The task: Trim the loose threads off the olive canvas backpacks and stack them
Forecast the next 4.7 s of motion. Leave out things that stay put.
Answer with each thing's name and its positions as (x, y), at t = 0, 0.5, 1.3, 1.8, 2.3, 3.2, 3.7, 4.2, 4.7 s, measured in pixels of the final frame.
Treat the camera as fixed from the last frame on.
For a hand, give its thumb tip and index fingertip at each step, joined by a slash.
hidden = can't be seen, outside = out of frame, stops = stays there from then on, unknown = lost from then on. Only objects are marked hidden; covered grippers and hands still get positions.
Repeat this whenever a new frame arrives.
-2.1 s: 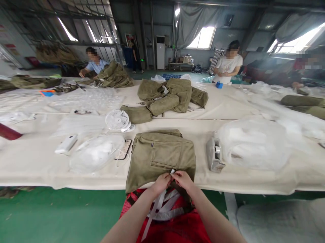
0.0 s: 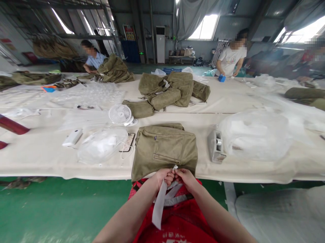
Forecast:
olive canvas backpack: (165, 150) (166, 150) (165, 153) (142, 137) (152, 101) (169, 144) (164, 141) (160, 138) (163, 137)
right hand: (175, 169)/(175, 175) (174, 166)/(172, 168) (199, 160)/(200, 160) (190, 160)/(190, 157) (190, 161)/(188, 160) (189, 153)/(189, 156) unknown

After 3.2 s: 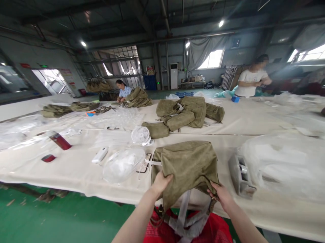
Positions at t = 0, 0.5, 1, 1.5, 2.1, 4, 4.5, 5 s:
olive canvas backpack: (187, 167) (182, 163) (178, 160) (181, 159) (181, 160) (177, 162) stops
long white wrapping strip: (154, 163) (154, 163) (154, 163) (154, 163) (171, 198) (169, 195) stops

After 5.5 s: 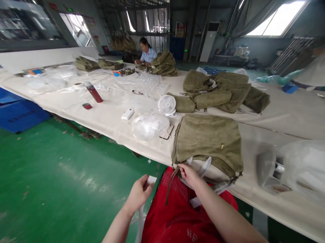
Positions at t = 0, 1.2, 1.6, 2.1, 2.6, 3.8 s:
long white wrapping strip: (141, 215) (145, 214) (143, 215) (164, 186) (160, 200) (169, 198)
left hand: (153, 183)/(148, 188) (163, 194)/(161, 198) (164, 193)/(161, 198) (172, 180)/(167, 187) (179, 176)/(170, 181) (182, 169)/(179, 175)
right hand: (179, 165)/(181, 168) (177, 168)/(175, 170) (179, 168)/(177, 170) (174, 174)/(175, 178) (176, 171)/(180, 177) (184, 161)/(183, 163)

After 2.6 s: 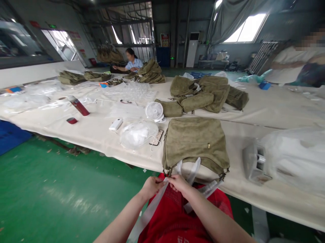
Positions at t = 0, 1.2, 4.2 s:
long white wrapping strip: (150, 211) (159, 206) (150, 216)
left hand: (168, 182)/(160, 189) (172, 174)/(169, 180) (170, 172)/(170, 176)
right hand: (166, 177)/(170, 183) (173, 166)/(173, 168) (170, 166)/(170, 169)

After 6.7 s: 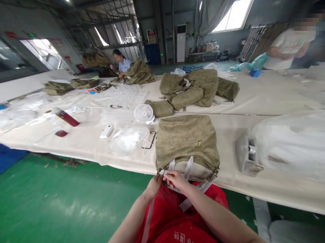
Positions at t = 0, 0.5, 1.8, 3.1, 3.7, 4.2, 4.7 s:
long white wrapping strip: (150, 213) (150, 215) (135, 210) (140, 226) (152, 216) (161, 189) hidden
left hand: (163, 177)/(165, 181) (161, 174)/(161, 183) (157, 186)/(160, 185) (159, 185)/(158, 186) (162, 187)/(162, 196) unknown
right hand: (164, 174)/(164, 180) (165, 181)/(166, 186) (161, 179)/(166, 186) (160, 182)/(163, 187) (161, 178)/(161, 183) (163, 174)/(167, 181) (185, 173)/(186, 179)

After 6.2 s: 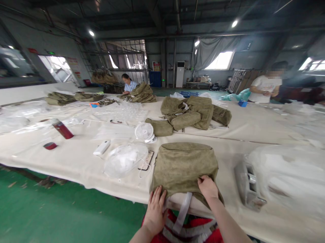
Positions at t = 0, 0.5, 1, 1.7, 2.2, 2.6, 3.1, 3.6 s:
olive canvas backpack: (185, 169) (192, 171) (191, 173) (185, 171) (187, 169) stops
small white wrapping piece: hidden hidden hidden (188, 192) (198, 185) stops
left hand: (163, 210)/(167, 191) (145, 181)/(147, 174) (120, 164)/(119, 165) (187, 190)/(188, 190) (198, 189)/(202, 189) (198, 184)/(201, 186) (196, 186)/(199, 187) (196, 185)/(198, 184)
right hand: (201, 179)/(202, 181) (204, 190)/(198, 187) (203, 194)/(197, 192) (203, 189)/(201, 189) (204, 188)/(201, 189) (204, 192)/(199, 187) (200, 185)/(200, 189) (201, 184)/(201, 187)

